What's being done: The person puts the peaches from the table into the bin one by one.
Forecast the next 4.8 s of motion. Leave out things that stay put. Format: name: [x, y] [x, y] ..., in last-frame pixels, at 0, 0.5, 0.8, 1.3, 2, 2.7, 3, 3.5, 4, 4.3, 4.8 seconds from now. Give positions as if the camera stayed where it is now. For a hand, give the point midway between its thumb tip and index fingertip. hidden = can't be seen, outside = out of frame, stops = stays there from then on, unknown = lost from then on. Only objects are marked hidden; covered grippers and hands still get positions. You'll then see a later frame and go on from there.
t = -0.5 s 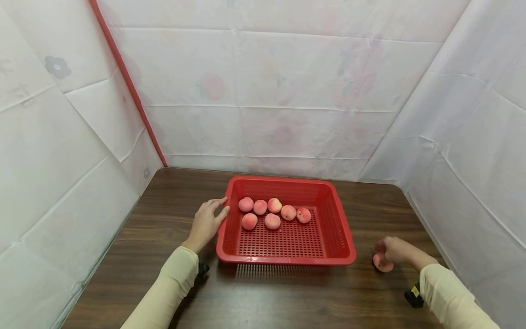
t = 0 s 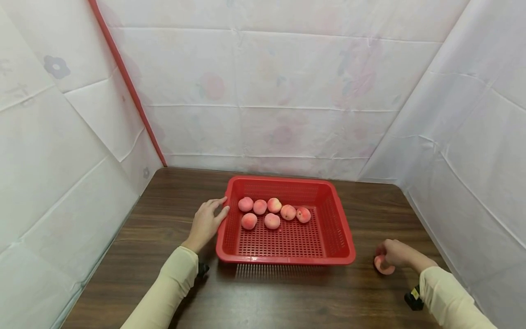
pink peach: [384, 264] [382, 258] [382, 254] [381, 241] [378, 226] [371, 215] [369, 209] [359, 203] [347, 199] [342, 199] [331, 199]
right hand: [376, 262] [375, 257] [373, 252] [373, 240] [369, 226] [362, 212] [359, 206] [350, 201] [338, 197] [333, 197] [322, 196]

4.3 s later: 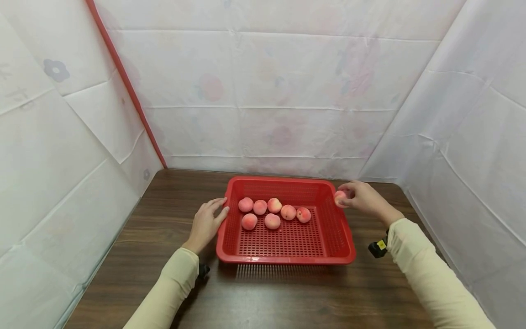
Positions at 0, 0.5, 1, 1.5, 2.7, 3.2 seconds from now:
pink peach: [342, 198] [331, 199] [321, 206] [312, 212] [302, 220] [303, 217]
right hand: [333, 197] [322, 196] [312, 204] [301, 211] [292, 220] [292, 217]

